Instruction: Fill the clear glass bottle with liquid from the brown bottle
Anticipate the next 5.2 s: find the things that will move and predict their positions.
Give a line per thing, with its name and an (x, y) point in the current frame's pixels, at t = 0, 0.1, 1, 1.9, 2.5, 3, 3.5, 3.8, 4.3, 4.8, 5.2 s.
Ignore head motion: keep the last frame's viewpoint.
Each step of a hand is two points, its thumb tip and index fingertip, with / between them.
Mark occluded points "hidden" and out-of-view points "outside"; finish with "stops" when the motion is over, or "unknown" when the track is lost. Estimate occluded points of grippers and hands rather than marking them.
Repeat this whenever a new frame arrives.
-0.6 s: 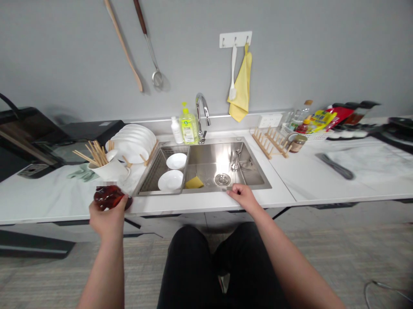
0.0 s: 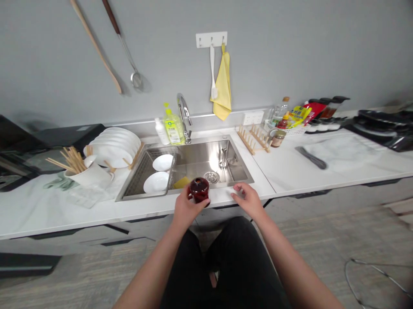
brown bottle: (199, 191) (211, 188) (232, 187) (236, 186) stops
clear square glass bottle: (100, 183) (100, 183) (100, 183) (100, 183) (100, 183) (97, 184) (127, 192) (190, 227) (212, 265) (215, 266) (213, 277)
white pump cap with tube: hidden hidden hidden hidden hidden hidden (112, 193) (177, 220) (208, 253) (211, 264) (207, 276)
left hand: (208, 199)/(196, 184) (218, 199)/(208, 182) (221, 201)/(215, 181) (165, 186)/(164, 181) (140, 185)/(140, 180) (104, 188)/(101, 183) (124, 192)/(116, 184) (178, 222)/(177, 208) (207, 266)/(208, 239) (216, 281)/(208, 238) (216, 292)/(210, 242)
right hand: (232, 194)/(234, 190) (237, 195)/(238, 190) (228, 199)/(237, 180) (236, 205)/(238, 196) (187, 191)/(186, 186) (188, 193)/(184, 190) (187, 210)/(188, 206) (193, 245)/(196, 206) (211, 289)/(208, 240) (214, 289)/(211, 247) (212, 303)/(208, 256)

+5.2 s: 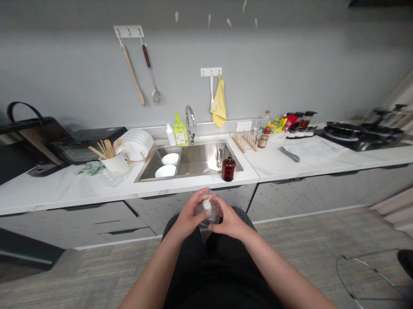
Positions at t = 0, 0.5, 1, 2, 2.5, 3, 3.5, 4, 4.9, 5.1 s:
clear square glass bottle: (210, 214) (211, 213) (210, 214) (210, 212) (210, 211) (210, 211) (209, 204) (210, 197) stops
white pump cap with tube: (206, 205) (207, 205) (206, 205) (198, 195) (198, 192) (198, 194) (186, 195) (129, 183) (133, 173) (135, 172)
left hand: (212, 210)/(209, 189) (212, 211)/(207, 189) (212, 210)/(207, 190) (199, 197)/(196, 182) (199, 195)/(195, 181) (200, 198)/(196, 184) (190, 197)/(188, 193) (133, 182)/(127, 184) (138, 173)/(133, 172) (138, 173)/(133, 172)
right hand: (210, 227)/(207, 200) (211, 229)/(207, 202) (209, 229)/(207, 202) (210, 227)/(209, 202) (209, 226)/(209, 202) (209, 225)/(210, 202) (207, 217)/(207, 195) (209, 207)/(208, 188) stops

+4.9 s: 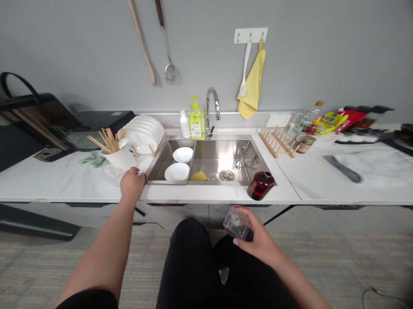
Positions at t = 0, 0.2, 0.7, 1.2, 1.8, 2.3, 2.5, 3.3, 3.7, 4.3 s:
brown bottle: (261, 185) (261, 185) (261, 185) (261, 185) (260, 183) (241, 171) (224, 156) (206, 144) (207, 145) (209, 146)
clear square glass bottle: (237, 223) (237, 228) (255, 242) (268, 243) (290, 241) (284, 207) (261, 170) (223, 150) stops
left hand: (145, 174)/(140, 171) (145, 174)/(139, 172) (151, 176)/(143, 170) (188, 183)/(183, 173) (269, 196)/(255, 171) (252, 181)/(241, 164) (233, 164)/(223, 148) (211, 147)/(208, 140) (213, 150)/(208, 139) (215, 153)/(211, 142)
right hand: (236, 239)/(236, 211) (237, 244)/(236, 215) (253, 260)/(254, 227) (265, 262)/(269, 230) (286, 255)/(292, 228) (282, 216)/(286, 195) (259, 180)/(262, 163) (224, 155)/(223, 147) stops

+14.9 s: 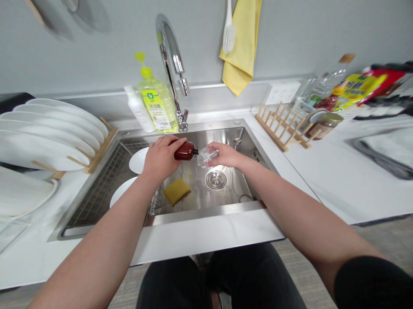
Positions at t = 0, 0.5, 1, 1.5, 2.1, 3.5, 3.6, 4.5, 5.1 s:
brown bottle: (183, 152) (183, 152) (183, 151) (183, 152) (183, 151) (173, 143) (172, 144) (198, 250) (196, 269)
clear square glass bottle: (208, 156) (208, 156) (208, 155) (208, 156) (208, 155) (208, 149) (209, 149) (320, 298) outside
left hand: (181, 155)/(185, 140) (181, 156)/(185, 139) (181, 155)/(185, 140) (181, 156)/(185, 140) (180, 156)/(185, 139) (184, 150)/(174, 131) (184, 151)/(174, 131) (218, 246)/(199, 185) (215, 258)/(192, 212)
right hand: (206, 166)/(206, 152) (207, 165)/(205, 151) (206, 165)/(204, 151) (206, 165)/(204, 151) (207, 165)/(204, 150) (207, 157)/(207, 142) (208, 157)/(209, 141) outside/(313, 259) outside

